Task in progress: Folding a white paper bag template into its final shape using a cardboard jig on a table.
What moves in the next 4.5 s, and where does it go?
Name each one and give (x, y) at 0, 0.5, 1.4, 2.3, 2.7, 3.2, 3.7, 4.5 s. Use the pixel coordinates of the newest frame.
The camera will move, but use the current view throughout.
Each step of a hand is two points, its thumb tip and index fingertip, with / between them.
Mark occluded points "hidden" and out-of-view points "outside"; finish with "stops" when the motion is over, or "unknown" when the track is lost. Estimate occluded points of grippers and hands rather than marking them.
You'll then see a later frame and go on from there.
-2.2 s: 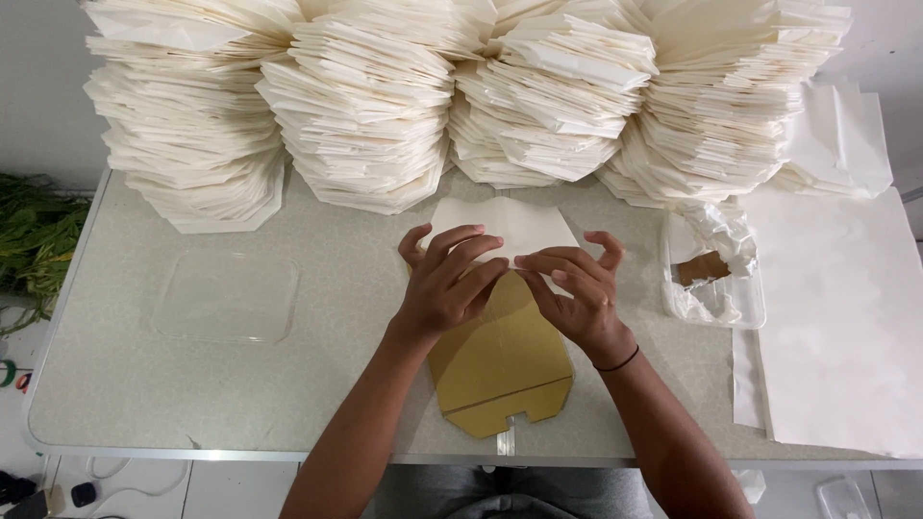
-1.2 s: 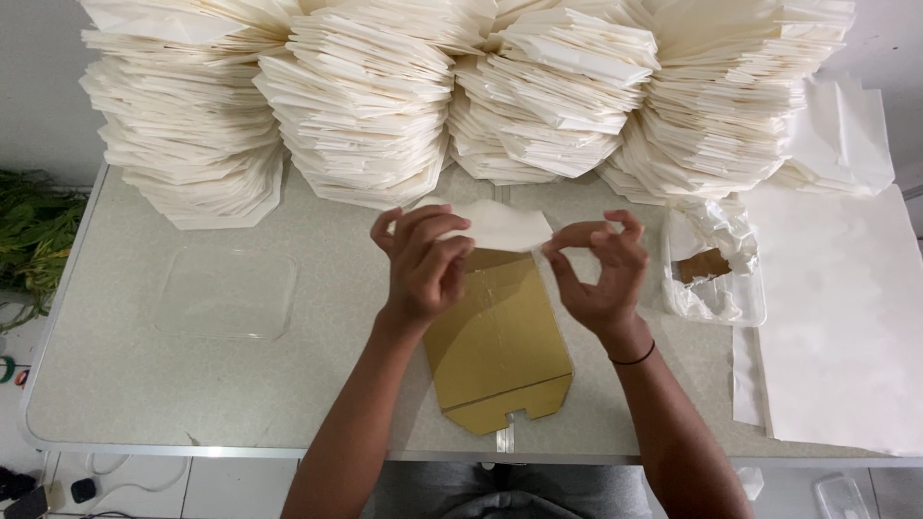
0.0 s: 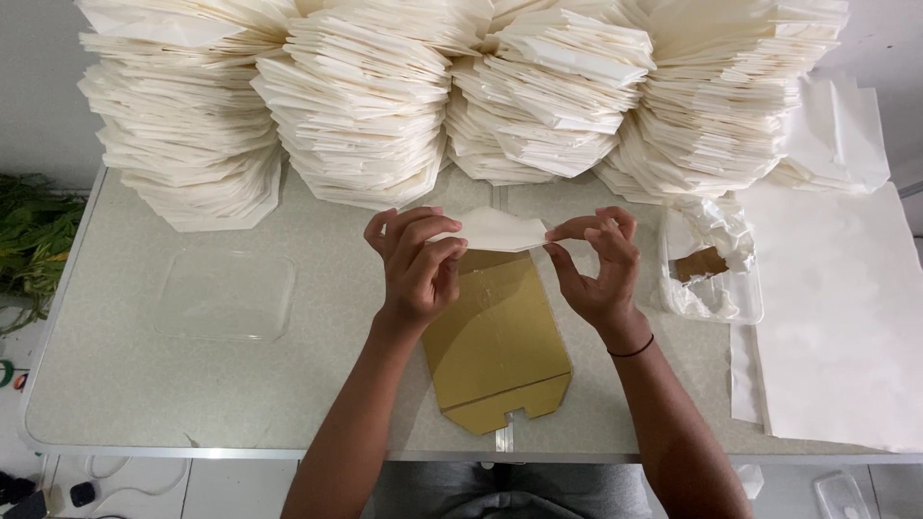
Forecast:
white paper bag: (502, 231) (502, 227) (518, 229) (518, 230) (517, 228) (511, 230) (521, 231) (537, 209)
left hand: (460, 241)/(466, 243) (464, 237)/(469, 235) (481, 248)/(485, 248) (490, 253)/(492, 254) (481, 249)/(485, 248) (500, 262)/(498, 263) (472, 231)/(471, 237) (418, 203)/(425, 208)
right hand: (552, 239)/(587, 236) (564, 230)/(597, 228) (556, 247)/(587, 263) (530, 259)/(568, 266) (548, 255)/(586, 266) (522, 266)/(541, 280) (552, 249)/(583, 267) (671, 205)/(704, 207)

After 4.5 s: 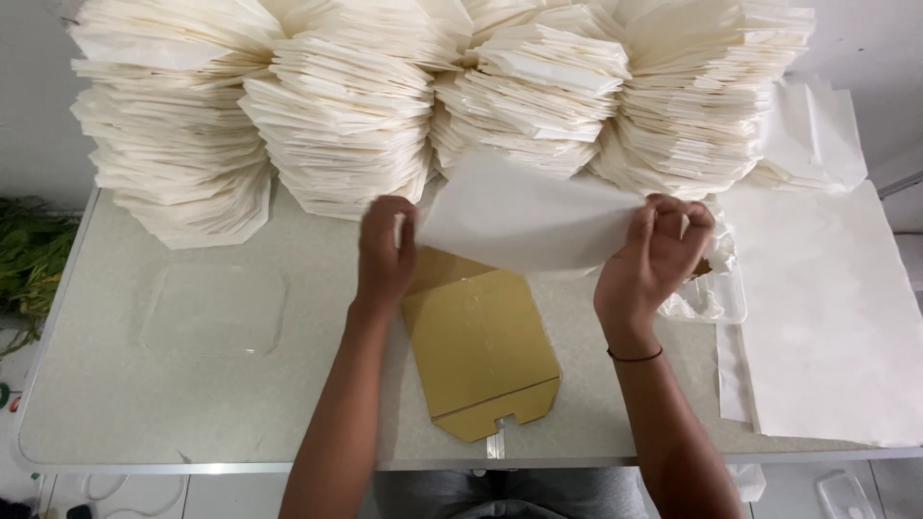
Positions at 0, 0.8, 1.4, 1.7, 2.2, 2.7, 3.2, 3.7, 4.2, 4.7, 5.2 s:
white paper bag: (522, 216) (447, 164) (529, 153) (517, 149) (512, 150) (505, 148) (490, 141) (486, 153) (471, 178) (506, 186) (542, 217)
left hand: (408, 212)/(414, 218) (503, 268)/(479, 299) (491, 243)/(447, 198) (489, 246)/(458, 208) (491, 249)/(464, 215) (494, 258)/(472, 224) (490, 254)/(465, 214) (499, 259)/(479, 225) (503, 256)/(505, 240) (526, 279)/(520, 254) (535, 312)/(537, 275)
right hand: (652, 209)/(683, 210) (500, 272)/(522, 216) (536, 232)/(582, 199) (513, 252)/(557, 209) (499, 259)/(547, 206) (501, 261)/(556, 198) (530, 242)/(579, 184) (507, 256)/(549, 198) (534, 237)/(559, 196) (563, 225)/(580, 197) (648, 199)/(668, 177)

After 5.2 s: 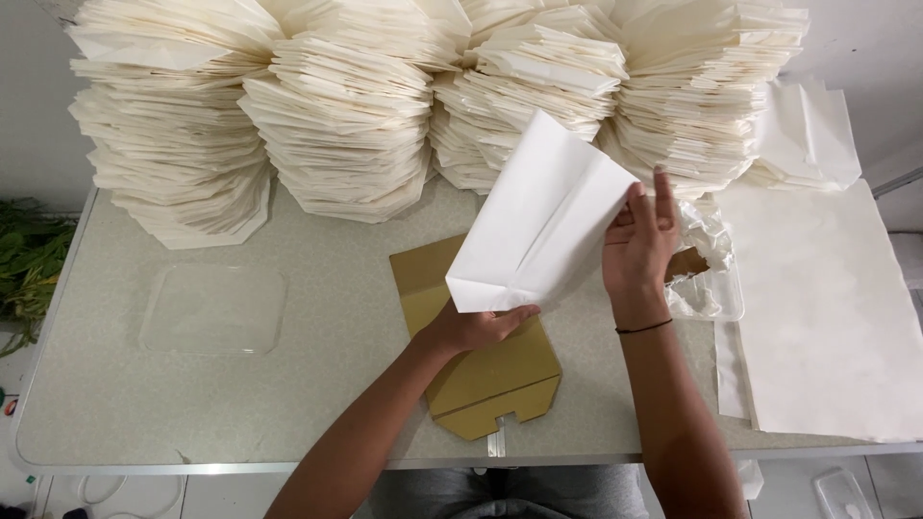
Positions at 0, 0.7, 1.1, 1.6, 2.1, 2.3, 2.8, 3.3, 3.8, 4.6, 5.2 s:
white paper bag: (537, 216) (509, 200) (512, 234) (499, 236) (499, 235) (494, 235) (495, 241) (512, 238) (497, 232) (476, 221) (497, 236)
left hand: (531, 310)/(532, 273) (456, 235)/(453, 224) (475, 256)/(476, 255) (489, 270)/(495, 273) (493, 276)/(501, 278) (479, 269)/(487, 272) (462, 258)/(471, 264) (491, 269)/(497, 270) (445, 240)/(453, 242) (375, 217)/(380, 215) (485, 268)/(482, 262)
right hand: (641, 197)/(660, 176) (606, 211)/(690, 200) (517, 266)/(551, 281) (507, 270)/(537, 282) (508, 278)/(534, 293) (515, 268)/(545, 279) (526, 265)/(563, 278) (505, 268)/(528, 280) (522, 246)/(548, 248) (574, 216)/(600, 212) (522, 252)/(544, 260)

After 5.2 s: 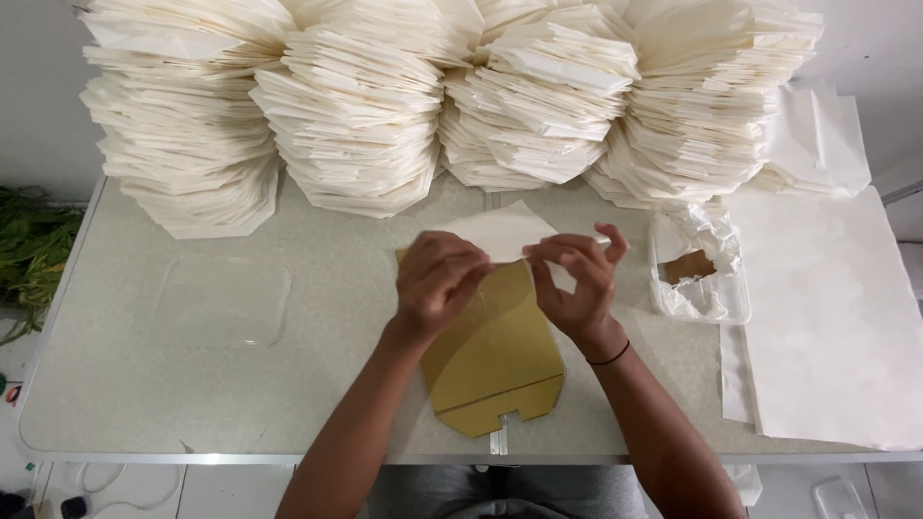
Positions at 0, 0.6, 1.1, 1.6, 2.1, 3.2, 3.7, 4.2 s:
white paper bag: (505, 234) (503, 234) (509, 234) (515, 243) (505, 246) (484, 224) stops
left hand: (493, 266)/(490, 260) (497, 265)/(499, 266) (493, 266)/(498, 265) (483, 265)/(476, 260) (455, 247)/(453, 246) (471, 255)/(474, 251) (492, 261)/(497, 257) (496, 263)/(503, 259)
right hand: (530, 251)/(552, 258) (518, 266)/(543, 271) (508, 272)/(536, 288) (527, 267)/(559, 282) (534, 270)/(569, 285) (507, 250)/(527, 243) (523, 253)/(536, 258) (523, 258)/(532, 265)

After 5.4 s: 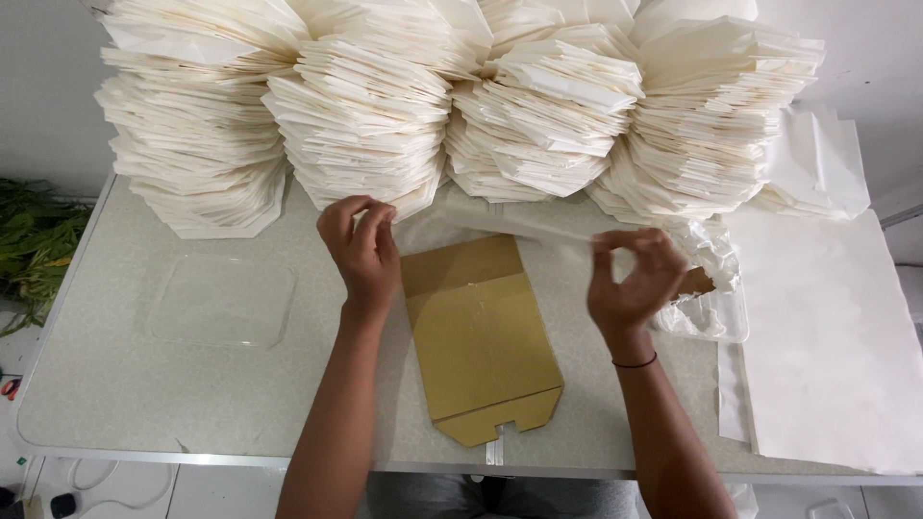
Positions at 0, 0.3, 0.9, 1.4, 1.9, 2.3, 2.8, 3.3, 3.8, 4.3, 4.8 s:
white paper bag: (490, 225) (529, 197) (523, 179) (524, 177) (529, 175) (505, 156) (534, 193) (537, 247) (533, 247) (526, 244) (518, 241)
left hand: (388, 209)/(392, 208) (430, 226)/(453, 218) (503, 263)/(487, 244) (509, 267)/(489, 235) (504, 265)/(480, 234) (485, 251)/(460, 220) (444, 227)/(457, 216) (494, 266)/(503, 258) (498, 274)/(506, 273) (499, 276)/(506, 272) (490, 269)/(495, 270)
right hand: (599, 238)/(636, 244) (633, 221)/(660, 225) (529, 254)/(575, 220) (512, 262)/(556, 218) (518, 260)/(563, 214) (545, 253)/(588, 207) (590, 236)/(662, 231) (534, 273)/(561, 289) (526, 276)/(547, 293) (525, 274)/(537, 283) (532, 270)/(540, 276)

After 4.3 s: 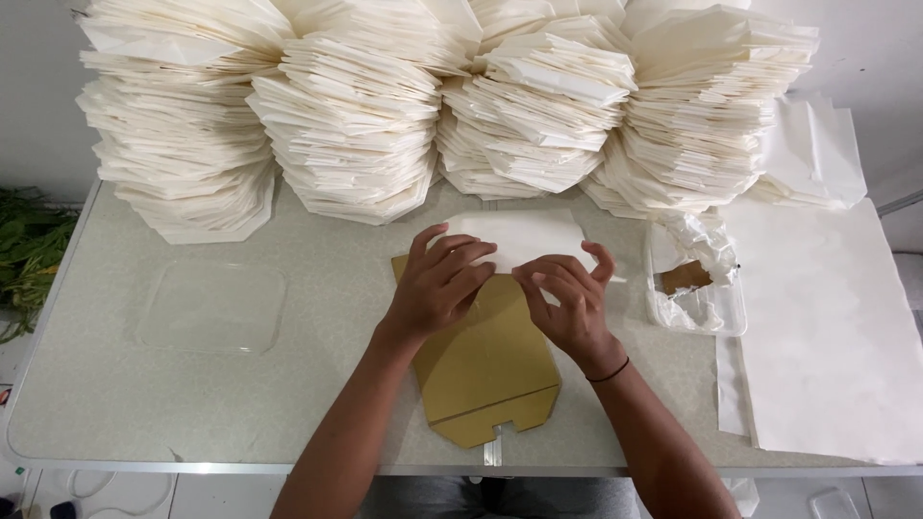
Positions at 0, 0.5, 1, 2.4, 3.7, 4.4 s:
white paper bag: (519, 241) (511, 238) (489, 226) (511, 245) (510, 251) (505, 250)
left hand: (493, 273)/(499, 269) (484, 267)/(489, 268) (418, 230)/(427, 231) (481, 268)/(485, 266) (485, 276)/(480, 271) (493, 279)/(484, 275)
right hand: (519, 271)/(531, 281) (526, 267)/(534, 273) (573, 234)/(585, 235) (536, 276)/(559, 292) (537, 279)/(564, 287) (524, 282)/(542, 298)

